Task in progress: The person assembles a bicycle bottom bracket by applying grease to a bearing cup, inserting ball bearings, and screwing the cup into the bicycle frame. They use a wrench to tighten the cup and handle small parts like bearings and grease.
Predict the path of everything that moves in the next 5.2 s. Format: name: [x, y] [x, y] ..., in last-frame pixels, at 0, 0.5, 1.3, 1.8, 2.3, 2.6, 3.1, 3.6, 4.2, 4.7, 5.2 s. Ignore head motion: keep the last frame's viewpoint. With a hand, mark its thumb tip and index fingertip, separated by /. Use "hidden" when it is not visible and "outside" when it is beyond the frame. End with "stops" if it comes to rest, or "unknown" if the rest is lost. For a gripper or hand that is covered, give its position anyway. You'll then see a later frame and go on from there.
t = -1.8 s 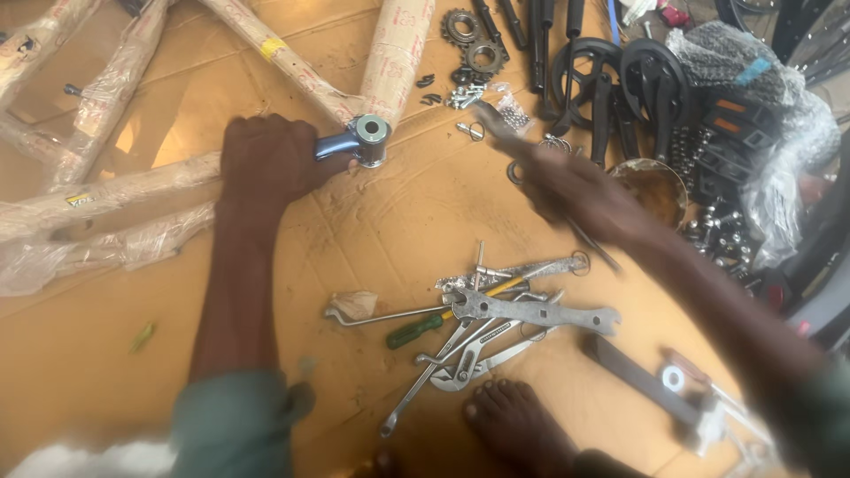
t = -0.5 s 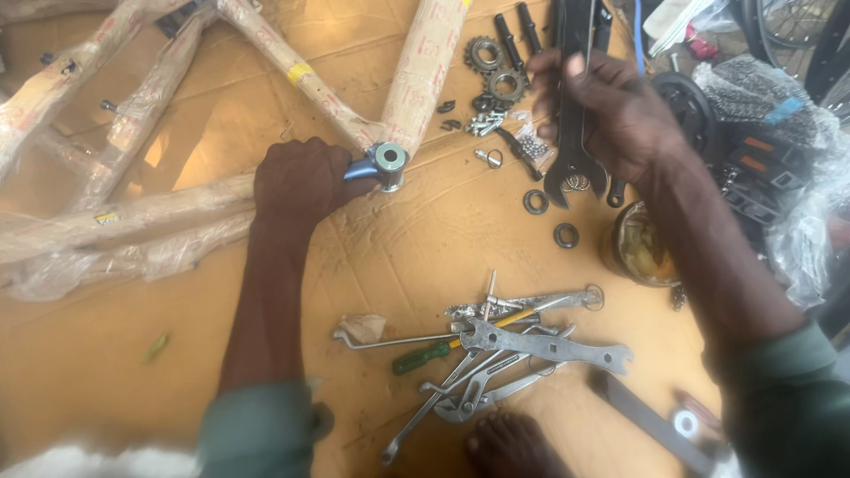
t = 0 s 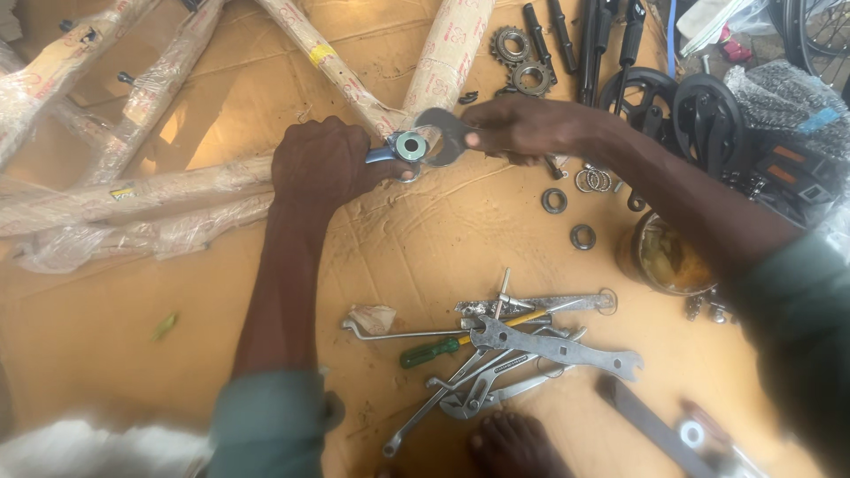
black double open-ended wrench: [511, 130] [504, 132] [461, 298] [503, 229] [410, 73] [422, 81] [344, 257] [411, 318] stops
left hand: [410, 181]/[357, 158] [411, 178]/[355, 149] [411, 186]/[375, 151] [417, 175]/[407, 144] [385, 180]/[353, 157] [388, 186]/[378, 142] [377, 128]/[363, 147] [361, 127]/[357, 131] [356, 115]/[349, 119] stops
right hand: [478, 435]/[490, 429] [480, 431]/[488, 423] [449, 267]/[443, 279] [487, 221]/[484, 234] [485, 437]/[494, 430] [485, 441]/[496, 435] [370, 266]/[363, 267] [465, 416]/[462, 395] [481, 436]/[493, 428] [484, 435]/[488, 426] [479, 428]/[485, 416]

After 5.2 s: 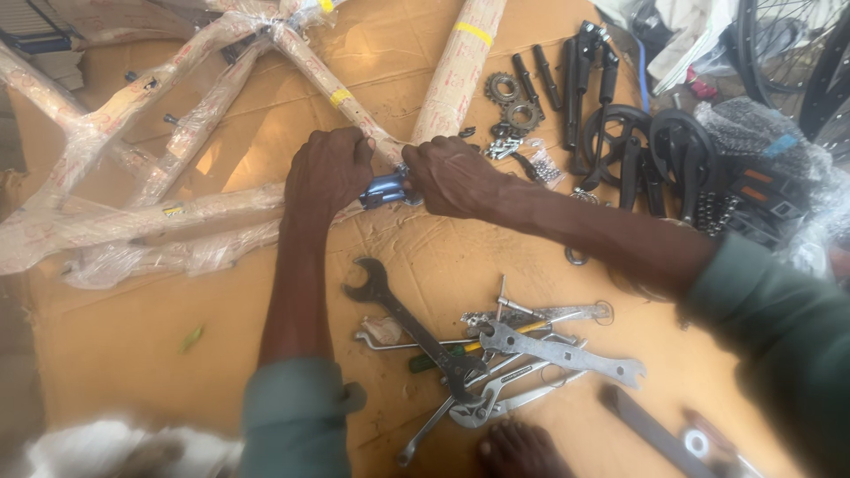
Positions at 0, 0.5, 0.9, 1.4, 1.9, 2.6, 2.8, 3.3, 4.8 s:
black double open-ended wrench: [418, 332] [414, 331] [488, 240] [421, 108] [497, 158] [505, 139] [474, 112] [481, 126] [384, 343]
left hand: [369, 142]/[360, 149] [384, 167]/[379, 167] [393, 179]/[397, 162] [387, 177]/[390, 178] [384, 164]/[385, 170] [384, 165]/[394, 162] [379, 169]/[395, 158] [386, 174]/[402, 160] [390, 141]/[381, 165]
right hand: [487, 444]/[493, 432] [485, 450]/[489, 438] [492, 446]/[493, 432] [497, 458]/[496, 443] [469, 402]/[466, 382] [467, 160]/[466, 160] [448, 137]/[454, 140] [456, 130]/[460, 137] [411, 193]/[427, 169]

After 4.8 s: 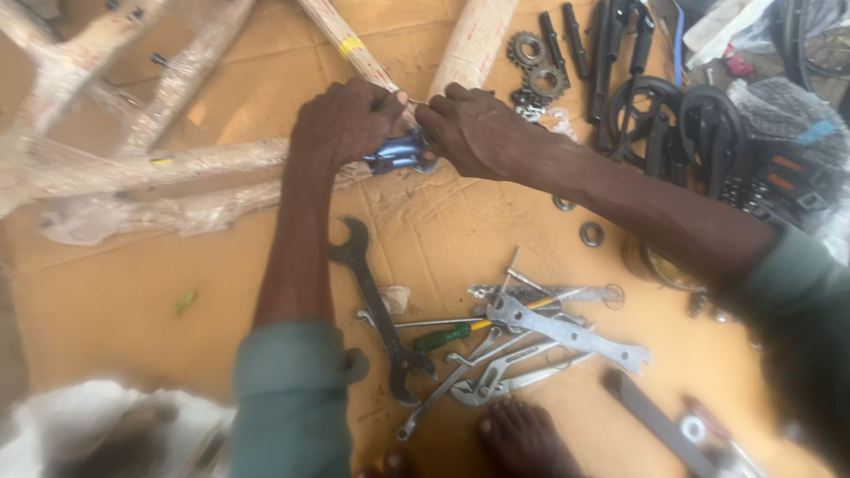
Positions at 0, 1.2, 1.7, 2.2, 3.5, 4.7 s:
right hand: [418, 155]/[436, 131] [417, 162]/[440, 134] [414, 150]/[454, 133] [424, 147]/[446, 130] [429, 157]/[440, 116] [422, 150]/[460, 132]

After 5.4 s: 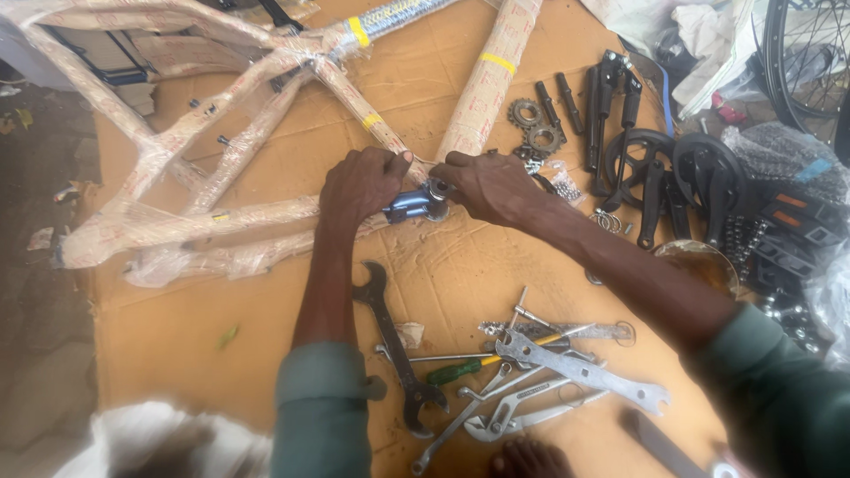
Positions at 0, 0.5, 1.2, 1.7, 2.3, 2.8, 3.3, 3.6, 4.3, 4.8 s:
silver bearing cup: [440, 186] [437, 167] [447, 199] [428, 206] [447, 224] [444, 221] [441, 218] [433, 212] [411, 196] [463, 163]
round grease tin: [696, 270] [696, 270] [684, 275] [559, 226] [505, 270] [513, 272] [513, 266] [507, 264] [549, 246] [682, 235]
left hand: [407, 155]/[394, 176] [386, 129]/[389, 145] [461, 208]/[446, 178] [416, 201]/[430, 193] [440, 227]/[452, 228] [455, 231]/[461, 232] [432, 221]/[447, 228] [430, 220]/[443, 225] [397, 198]/[415, 182] [437, 164]/[464, 140]
right hand: [430, 200]/[434, 176] [438, 185]/[432, 145] [643, 310]/[720, 232] [519, 280]/[569, 183] [503, 323]/[500, 260] [499, 326]/[502, 279] [504, 322]/[506, 255] [511, 326]/[505, 286] [523, 295]/[541, 200] [617, 235]/[550, 149]

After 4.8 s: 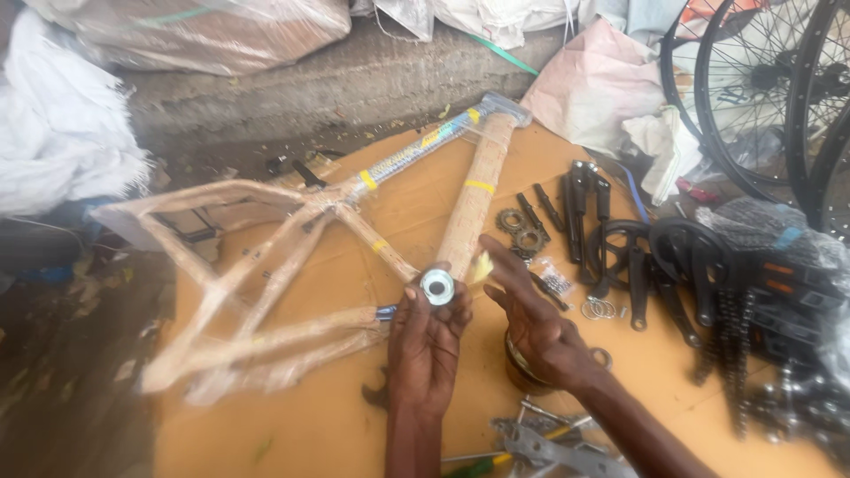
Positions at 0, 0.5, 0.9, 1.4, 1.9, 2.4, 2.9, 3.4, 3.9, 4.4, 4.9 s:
silver bearing cup: [437, 287] [442, 288] [445, 292] [461, 310] [434, 310] [436, 306] [441, 305] [446, 310] [444, 301] [455, 303] [458, 306]
left hand: [414, 291]/[437, 269] [432, 295]/[434, 267] [451, 310]/[440, 279] [463, 324]/[454, 295] [414, 310]/[435, 295] [405, 298]/[438, 293] [415, 294]/[447, 297] [424, 294]/[456, 304] [439, 311]/[435, 284] [445, 313]/[450, 288] [446, 313]/[453, 291]
right hand: [553, 335]/[496, 271] [545, 309]/[510, 257] [480, 332]/[491, 271] [491, 316]/[505, 284] [573, 257]/[598, 196] [591, 274]/[480, 267] [533, 327]/[478, 313] [504, 378]/[487, 282] [509, 335]/[501, 281] [472, 369]/[485, 286] [477, 362]/[472, 304]

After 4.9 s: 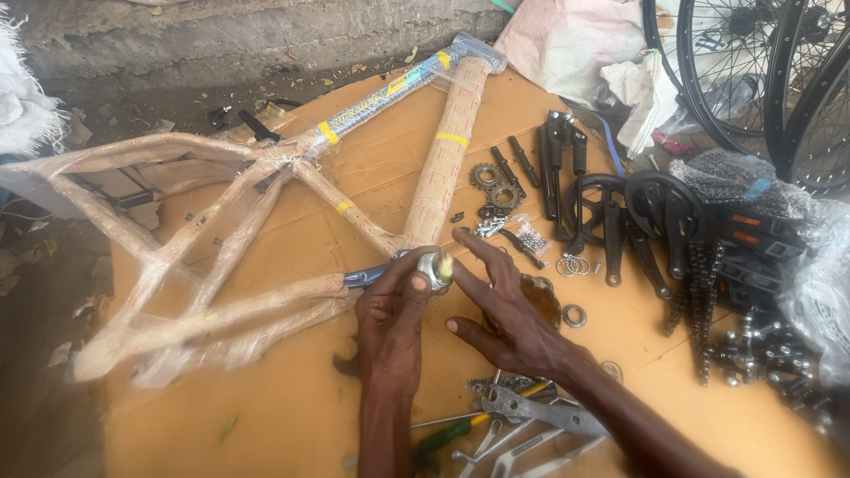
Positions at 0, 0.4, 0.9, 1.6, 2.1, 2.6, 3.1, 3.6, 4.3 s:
silver bearing cup: [434, 270] [433, 271] [439, 271] [422, 265] [432, 271] [446, 315] hidden hidden [443, 327]
round grease tin: [531, 305] [531, 305] [531, 305] [531, 305] [531, 305] [517, 310] [490, 273] [412, 290] [399, 289]
left hand: [422, 278]/[428, 253] [423, 277]/[429, 253] [441, 292]/[429, 260] [421, 277]/[418, 246] [433, 290]/[421, 258] [457, 328]/[437, 303] [419, 302]/[435, 278] [357, 282]/[369, 257] [335, 275]/[360, 265]
right hand: [455, 327]/[450, 268] [469, 314]/[473, 255] [476, 311]/[497, 237] [454, 336]/[448, 269] [466, 339]/[479, 255] [511, 358]/[529, 253] [493, 339]/[559, 220] [470, 403]/[495, 296] [476, 355]/[475, 264]

